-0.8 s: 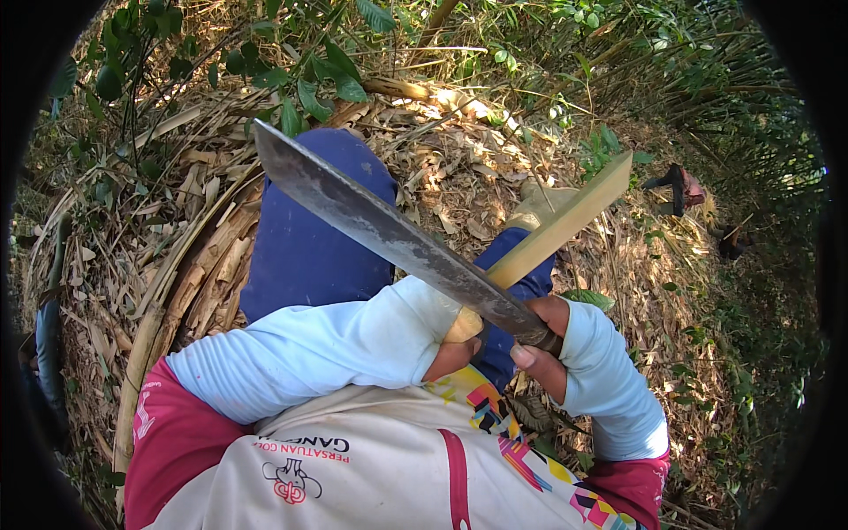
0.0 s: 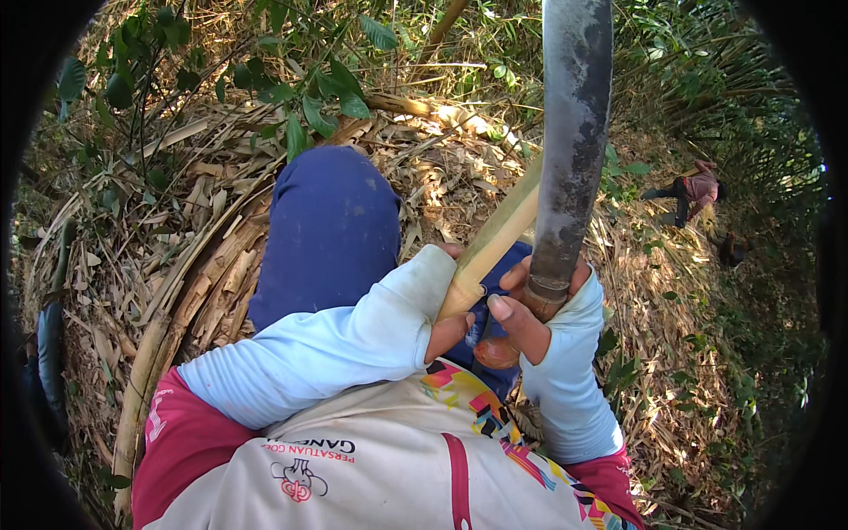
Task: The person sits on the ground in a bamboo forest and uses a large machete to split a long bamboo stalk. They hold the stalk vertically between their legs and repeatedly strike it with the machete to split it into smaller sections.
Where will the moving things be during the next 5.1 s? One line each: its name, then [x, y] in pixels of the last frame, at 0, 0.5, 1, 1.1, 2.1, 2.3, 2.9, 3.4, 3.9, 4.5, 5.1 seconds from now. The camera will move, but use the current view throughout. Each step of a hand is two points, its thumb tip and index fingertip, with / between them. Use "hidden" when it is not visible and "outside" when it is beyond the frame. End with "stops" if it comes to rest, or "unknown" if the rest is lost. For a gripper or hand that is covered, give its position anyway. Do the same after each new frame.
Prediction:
large steel machete: [570, 179] [544, 174] [529, 183] [569, 192] [575, 174] [569, 170] [562, 181] [537, 188] [531, 190] [545, 184] [523, 190]
pale split bamboo piece: [493, 242] [484, 245] [472, 251] [487, 234] [499, 247] [503, 252] stops
left hand: [465, 303]/[475, 264] [446, 244]/[477, 244] [465, 277]/[470, 251] [466, 299]/[460, 252] [483, 324]/[480, 270] [484, 328]/[482, 277] stops
right hand: [500, 298]/[533, 265] [483, 285]/[512, 262] [478, 298]/[504, 273] [496, 294]/[522, 274] [595, 276]/[580, 259] [593, 273]/[575, 262] [586, 285]/[571, 277] [569, 300]/[558, 289] [568, 297]/[557, 282] [572, 293]/[558, 281] [561, 298]/[550, 287]

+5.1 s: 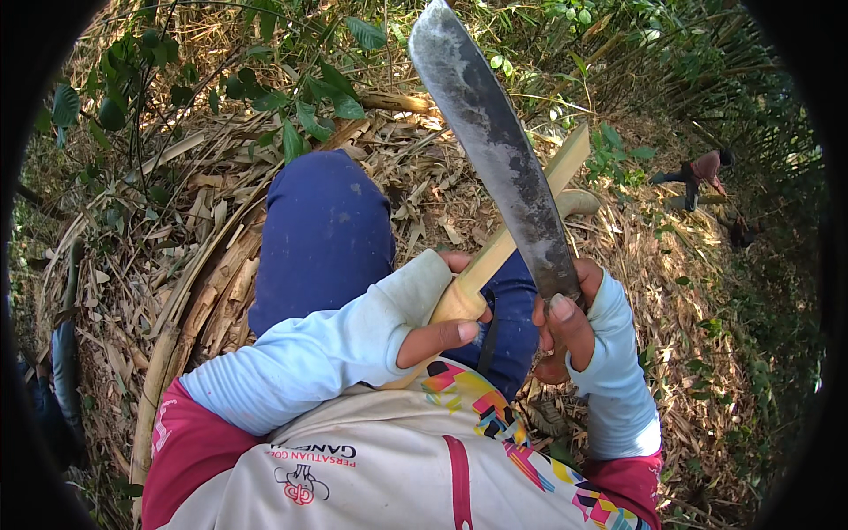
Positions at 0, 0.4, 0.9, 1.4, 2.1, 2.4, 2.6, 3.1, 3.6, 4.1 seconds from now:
large steel machete: [514, 182] [507, 188] [513, 183] [467, 209] [442, 226] [428, 233] [484, 200] [552, 163] [503, 193] [501, 191]
left hand: [482, 331]/[480, 273] [484, 330]/[480, 272] [486, 333]/[489, 274] [488, 332]/[493, 272] [495, 333]/[501, 275] [494, 335]/[501, 276] [482, 332]/[488, 269] [477, 330]/[478, 276] stops
right hand: [559, 295]/[550, 282] [550, 301]/[543, 293] [550, 300]/[539, 291] [530, 316]/[520, 301] [526, 325]/[518, 310] [528, 329]/[523, 310] [548, 311]/[540, 296] [575, 285]/[560, 263] [543, 306]/[535, 296] [540, 306]/[525, 287]

